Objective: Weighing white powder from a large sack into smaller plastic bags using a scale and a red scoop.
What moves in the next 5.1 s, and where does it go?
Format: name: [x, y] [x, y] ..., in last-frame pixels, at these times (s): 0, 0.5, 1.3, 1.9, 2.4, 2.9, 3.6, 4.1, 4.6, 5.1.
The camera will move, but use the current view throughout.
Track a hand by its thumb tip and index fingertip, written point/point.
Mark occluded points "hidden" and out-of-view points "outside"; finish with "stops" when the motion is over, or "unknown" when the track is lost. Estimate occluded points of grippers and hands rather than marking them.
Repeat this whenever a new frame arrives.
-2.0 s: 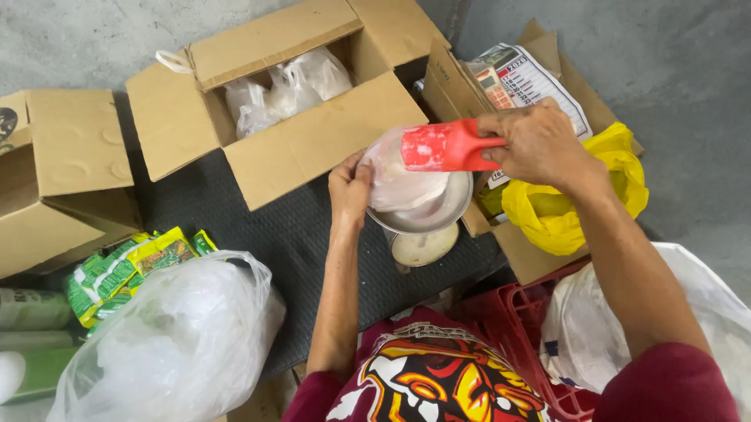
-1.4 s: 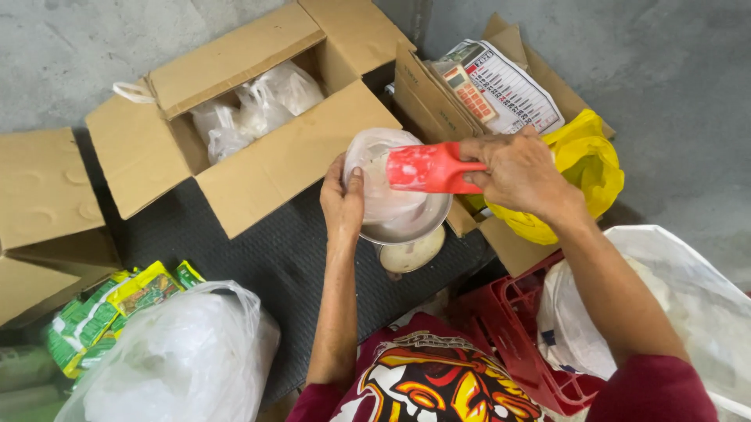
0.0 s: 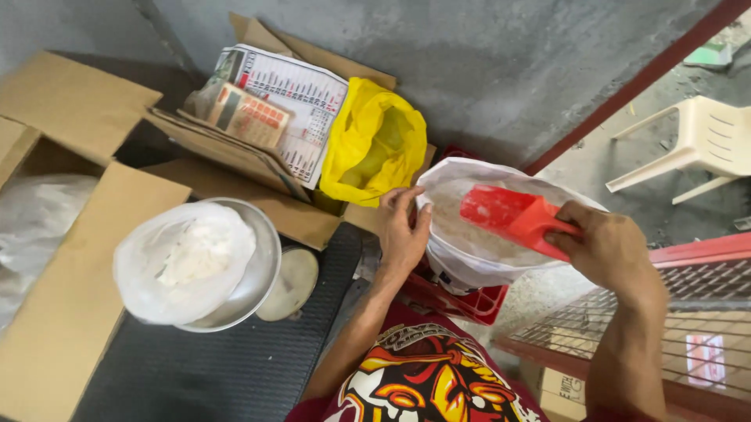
red plastic scoop: [519, 218] [497, 208] [455, 216] [475, 204] [462, 202] [457, 217] [460, 210] [472, 203] [479, 201] [357, 203]
left hand: [428, 210]/[420, 190] [431, 226]/[430, 186] [433, 224]/[432, 184] [429, 220]/[428, 188] [429, 224]/[433, 194] [430, 222]/[432, 191] [418, 211]/[394, 174] [417, 208]/[397, 172] [414, 208]/[391, 175] [318, 244]/[288, 214]
right hand: [548, 234]/[562, 223] [509, 209]/[511, 205] [460, 236]/[476, 219] [488, 214]/[485, 203] [469, 218]/[466, 209] [466, 232]/[471, 219] [483, 233]/[492, 225] [496, 228]/[503, 222] [508, 226]/[520, 223] [398, 220]/[403, 208]

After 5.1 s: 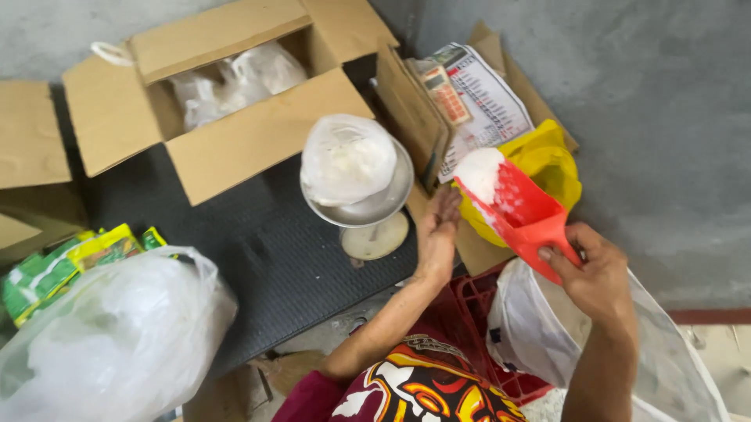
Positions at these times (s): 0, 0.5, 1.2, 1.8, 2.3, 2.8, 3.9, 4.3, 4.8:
red plastic scoop: [520, 212] [396, 165] [371, 150] [366, 137] [355, 140] [362, 152] [376, 157] [388, 152] [406, 149]
left hand: [453, 224]/[446, 186] [324, 156]/[277, 131] [319, 140]/[331, 139] [317, 143]/[330, 141] [313, 146]/[327, 141] [312, 145]/[325, 144] [319, 149]/[330, 142] [318, 151]/[314, 136] [337, 168]/[309, 157]
right hand: [545, 249]/[557, 243] [430, 180]/[431, 154] [400, 137]/[374, 135] [386, 119]/[371, 123] [373, 142]/[374, 142] [394, 142]/[379, 144] [406, 156]/[395, 156] [432, 155]/[407, 145] [450, 161]/[430, 138]

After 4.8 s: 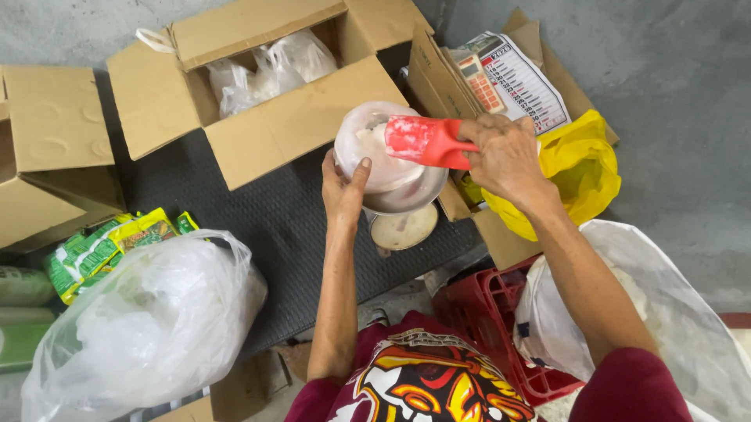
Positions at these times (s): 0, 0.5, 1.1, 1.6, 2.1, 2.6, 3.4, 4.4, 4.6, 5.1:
red plastic scoop: [433, 142] [434, 151] [506, 169] [631, 245] [629, 313] [587, 293] [575, 274] [608, 277] [620, 274] [633, 255]
small clear plastic bag of white powder: [375, 151] [371, 152] [377, 136] stops
left hand: [363, 159]/[336, 148] [364, 176]/[359, 164] [406, 172]/[396, 148] [546, 238]/[553, 226] [544, 289]/[560, 237] [547, 290]/[558, 241] [554, 276]/[555, 237] [570, 245]/[569, 209] [572, 236]/[568, 202] [556, 234]/[553, 211]
right hand: [477, 155]/[458, 131] [467, 170]/[469, 151] [541, 197]/[553, 185] [664, 287]/[690, 284] [652, 334]/[659, 326] [602, 310]/[600, 311] [573, 293]/[590, 277] [629, 305]/[638, 301] [643, 309]/[653, 307] [666, 295]/[676, 292]

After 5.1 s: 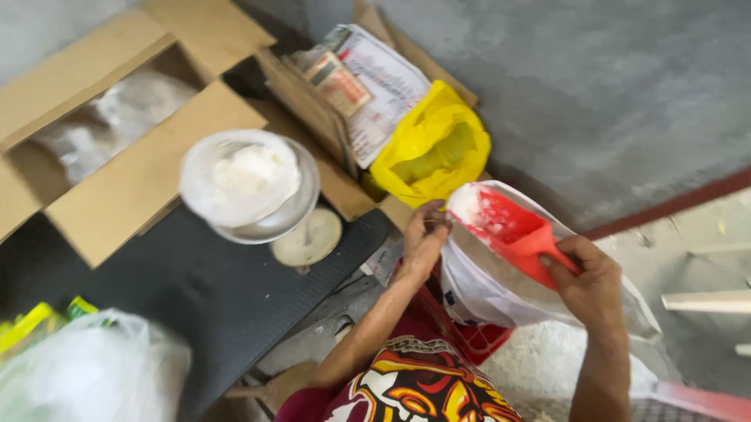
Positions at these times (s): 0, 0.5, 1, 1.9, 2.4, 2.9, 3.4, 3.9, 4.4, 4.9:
red plastic scoop: [512, 231] [400, 177] [276, 155] [226, 175] [246, 170] [245, 173] [263, 170] [238, 176] [241, 162] [257, 160]
small clear plastic bag of white powder: [239, 178] [239, 178] [235, 184] [242, 187] [245, 191] [240, 188] [242, 191] [256, 198] [259, 193] [243, 190]
left hand: [448, 226]/[440, 204] [340, 222]/[334, 196] [202, 202]/[158, 201] [209, 197]/[207, 185] [209, 208]/[206, 192] [205, 204]/[202, 187] [211, 201]/[216, 206] [233, 197]/[237, 187] [232, 208]/[240, 200] [204, 207]/[202, 197]
right hand: [545, 260]/[552, 256] [437, 190]/[446, 176] [301, 150]/[289, 136] [230, 169]/[223, 173] [249, 160]/[244, 164] [261, 167]/[250, 169] [292, 157]/[266, 154] [243, 153]/[223, 160] [242, 142]/[222, 143] [268, 138]/[258, 139]

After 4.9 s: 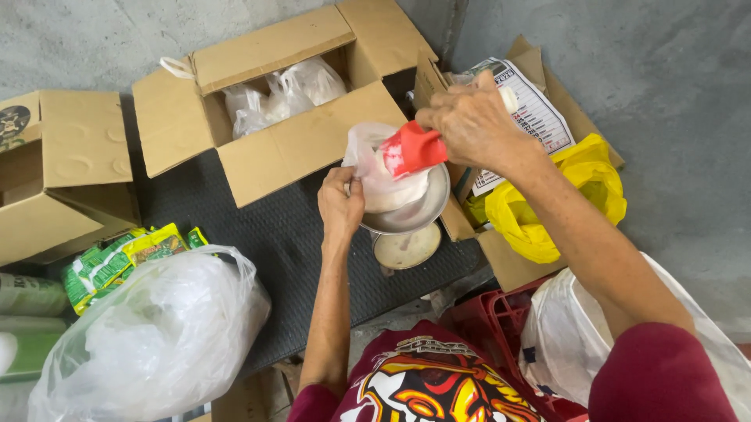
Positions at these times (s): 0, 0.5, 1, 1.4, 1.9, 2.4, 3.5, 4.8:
red plastic scoop: [415, 149] [426, 155] [459, 177] [575, 211] [713, 343] [657, 340] [554, 288] [554, 288]
small clear plastic bag of white powder: [385, 172] [379, 171] [381, 168] [399, 164] [399, 164] [399, 164] [370, 169] [370, 162]
left hand: [355, 177]/[354, 168] [351, 182]/[338, 164] [386, 195]/[368, 171] [479, 220]/[473, 202] [629, 307]/[650, 291] [601, 306]/[619, 288] [337, 173]/[329, 152] [343, 178]/[345, 156]
right hand: [442, 131]/[434, 129] [455, 141]/[444, 135] [491, 191]/[494, 176] [583, 240]/[598, 233] [717, 368]/[729, 361] [675, 327]/[677, 316] [402, 155]/[411, 139] [406, 136]/[399, 134]

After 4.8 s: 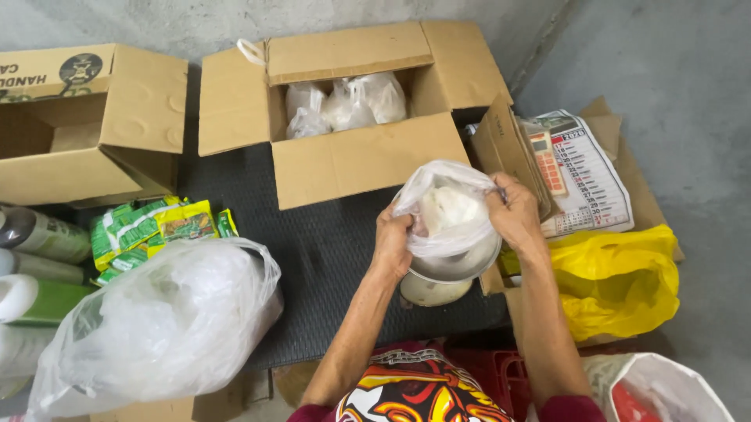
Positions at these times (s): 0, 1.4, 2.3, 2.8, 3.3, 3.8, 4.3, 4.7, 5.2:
small clear plastic bag of white powder: [447, 211] [451, 199] [459, 199] [456, 207] [463, 232] [453, 259] [453, 244] [451, 248] [447, 248]
left hand: [413, 218]/[421, 196] [439, 248]/[428, 199] [450, 224]/[419, 166] [464, 218]/[462, 203] [461, 219]/[463, 223] [477, 236]/[480, 200] [463, 235]/[473, 226] [472, 227]/[473, 215] [494, 132]/[483, 126]
right hand: [489, 193]/[482, 188] [450, 253]/[455, 204] [446, 192]/[447, 168] [447, 185]/[450, 154] [546, 139]/[563, 114] [436, 245]/[424, 182] [532, 203]/[517, 195] [588, 184]/[585, 175] [610, 125]/[641, 61]

